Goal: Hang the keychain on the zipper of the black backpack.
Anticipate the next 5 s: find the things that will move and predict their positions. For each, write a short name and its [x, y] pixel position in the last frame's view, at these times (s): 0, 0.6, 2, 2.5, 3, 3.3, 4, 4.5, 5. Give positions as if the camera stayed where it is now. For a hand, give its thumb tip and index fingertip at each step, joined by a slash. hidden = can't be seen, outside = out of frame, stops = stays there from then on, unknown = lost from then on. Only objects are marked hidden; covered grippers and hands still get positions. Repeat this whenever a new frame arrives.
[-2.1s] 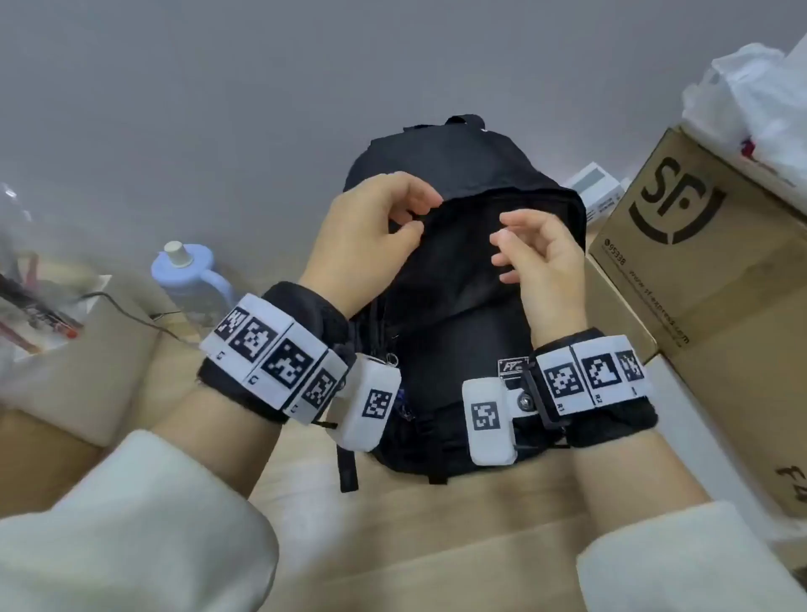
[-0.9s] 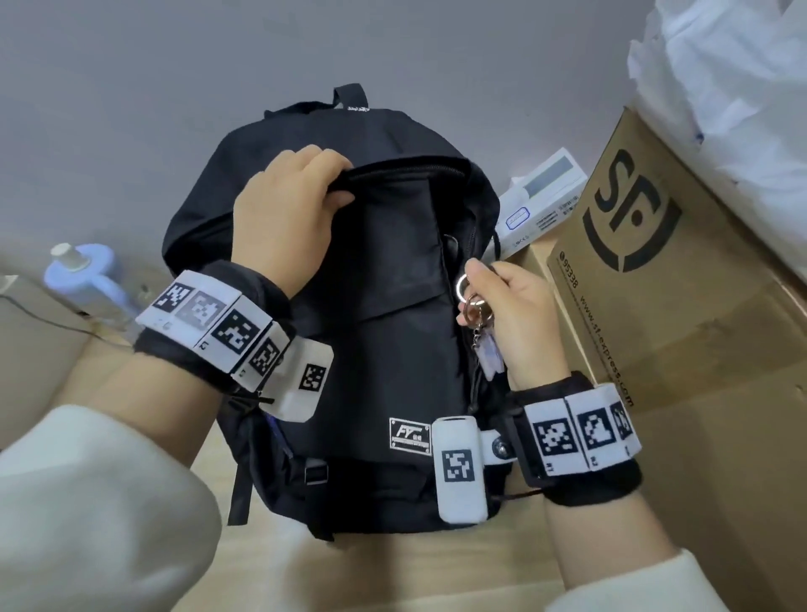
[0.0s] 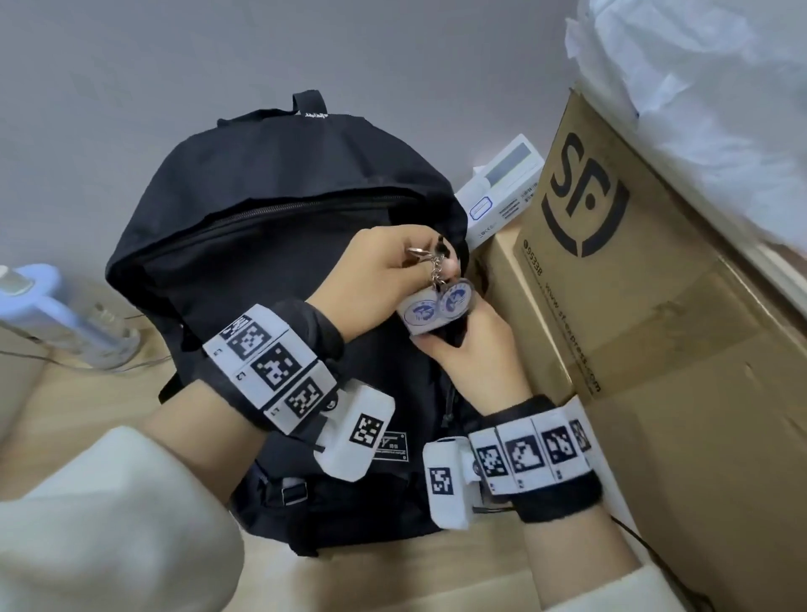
black backpack: [303, 315] [308, 326] [334, 358] [334, 352] [342, 355] [334, 353] [348, 347] [343, 350] [356, 348]
keychain with blue and white charms: [434, 293] [397, 209] [130, 253] [166, 271] [127, 338] [116, 321] [206, 372] [157, 349] [192, 420]
left hand: [451, 264]/[456, 275] [399, 143]/[388, 174] [127, 203]/[98, 223] [161, 228]/[164, 242] [119, 301]/[105, 315] [102, 280]/[86, 293] [199, 343]/[171, 346] [135, 302]/[131, 321] [185, 426]/[190, 415]
right hand: [408, 332]/[432, 311] [431, 295]/[429, 270] [328, 121]/[290, 198] [185, 211]/[211, 214] [228, 196]/[238, 150] [129, 238]/[142, 218] [179, 241]/[223, 297] [177, 225]/[217, 286] [218, 181]/[246, 247]

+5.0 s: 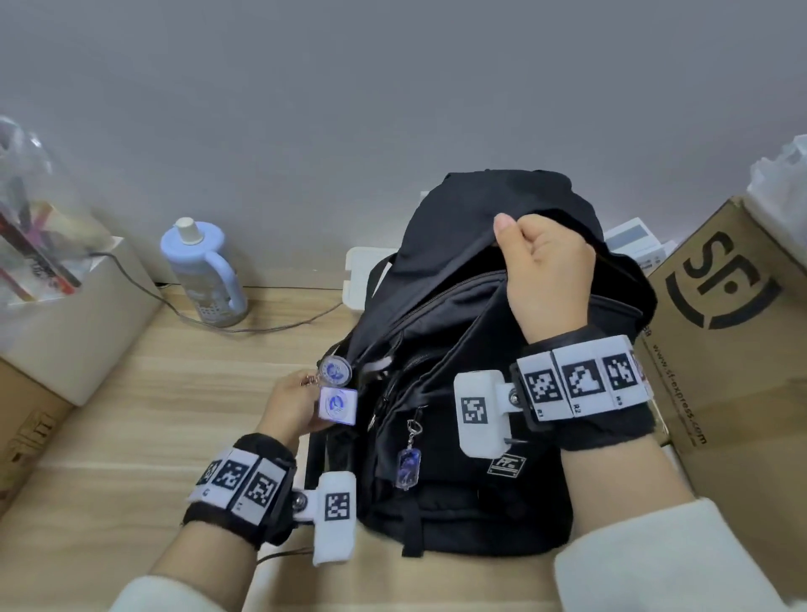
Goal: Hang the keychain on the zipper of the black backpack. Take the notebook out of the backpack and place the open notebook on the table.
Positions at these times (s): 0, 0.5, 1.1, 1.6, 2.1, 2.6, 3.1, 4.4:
black backpack: [479, 360] [486, 361] [476, 346] [474, 343] [482, 369] [477, 356] stops
lavender notebook: hidden hidden [497, 343] [504, 350] [371, 399] [194, 465] [219, 501] [164, 507]
left hand: [327, 391]/[336, 382] [441, 280]/[481, 265] [513, 244]/[499, 208] [499, 333]/[478, 308] unknown
right hand: [504, 208]/[534, 261] [478, 283]/[466, 309] [429, 498]/[446, 515] [424, 506]/[444, 519] [425, 493]/[433, 509] [267, 423]/[246, 453] [252, 526]/[267, 469] outside/[144, 541]

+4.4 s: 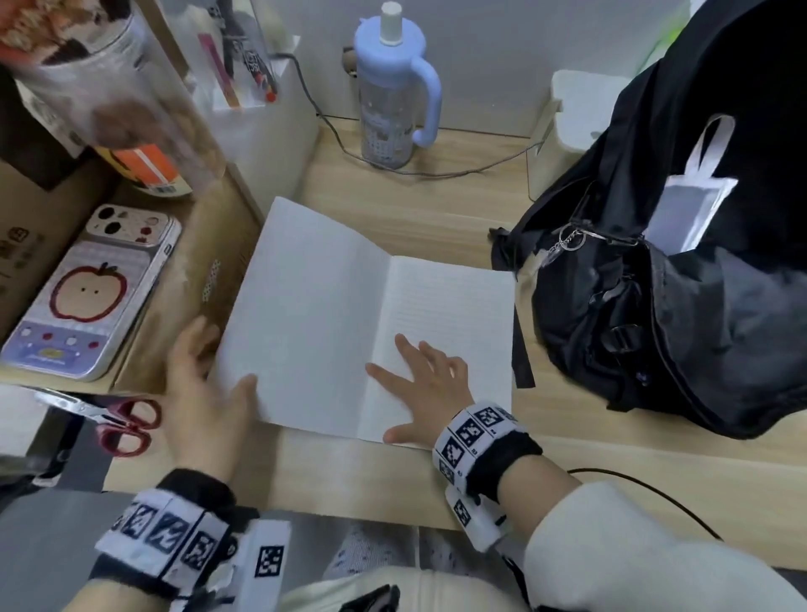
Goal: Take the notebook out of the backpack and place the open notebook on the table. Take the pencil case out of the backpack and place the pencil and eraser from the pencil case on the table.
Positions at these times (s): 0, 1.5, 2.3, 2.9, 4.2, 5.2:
translucent mesh pencil case: [687, 215] [697, 225] [663, 139] [476, 309] [474, 366] [427, 333]
left hand: [256, 377]/[219, 320] [709, 214]/[694, 217] [713, 84]/[624, 63] [510, 267]/[513, 289] [484, 388]/[477, 314] [402, 323]/[433, 291]
right hand: [386, 435]/[369, 363] [713, 243]/[728, 215] [753, 208]/[747, 208] [495, 263]/[479, 246] [541, 253]/[523, 245] [445, 359]/[466, 339]

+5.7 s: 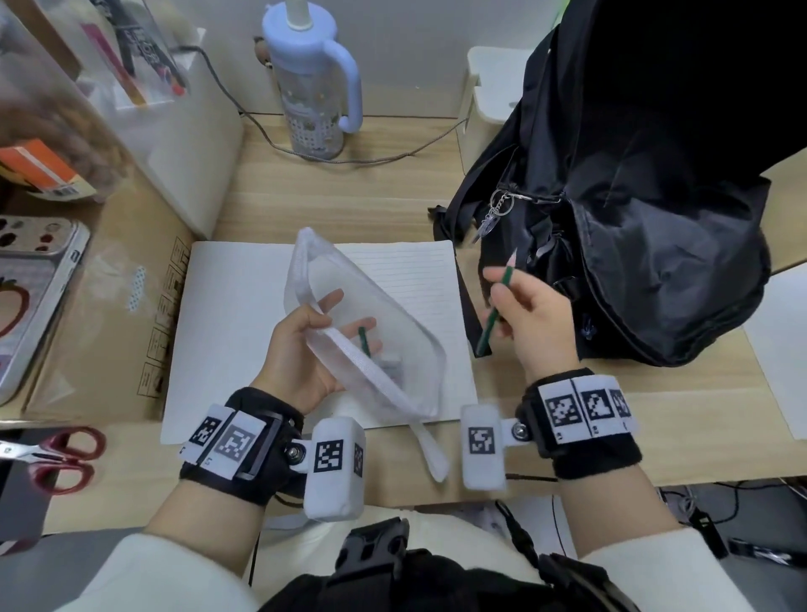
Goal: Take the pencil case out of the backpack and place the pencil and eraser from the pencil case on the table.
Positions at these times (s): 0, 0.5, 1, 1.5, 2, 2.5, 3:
translucent mesh pencil case: [366, 331] [387, 343] [398, 341] [396, 336] [399, 326] [327, 144] [348, 204]
long green pencil: [497, 303] [499, 389] [499, 389] [499, 389] [499, 389] [499, 389] hidden
small white eraser: [390, 367] [429, 355] [470, 341] [515, 327] [526, 381] hidden hidden
left hand: [334, 319]/[352, 292] [359, 327]/[367, 307] [367, 328]/[396, 300] [364, 325]/[380, 305] [385, 290]/[421, 300] [380, 320]/[372, 270] [356, 361]/[352, 278]
right hand: [494, 290]/[480, 273] [493, 342]/[501, 341] [440, 371]/[419, 355] [521, 327]/[529, 318] [494, 333]/[493, 321] [409, 199]/[378, 200] [405, 255]/[376, 205]

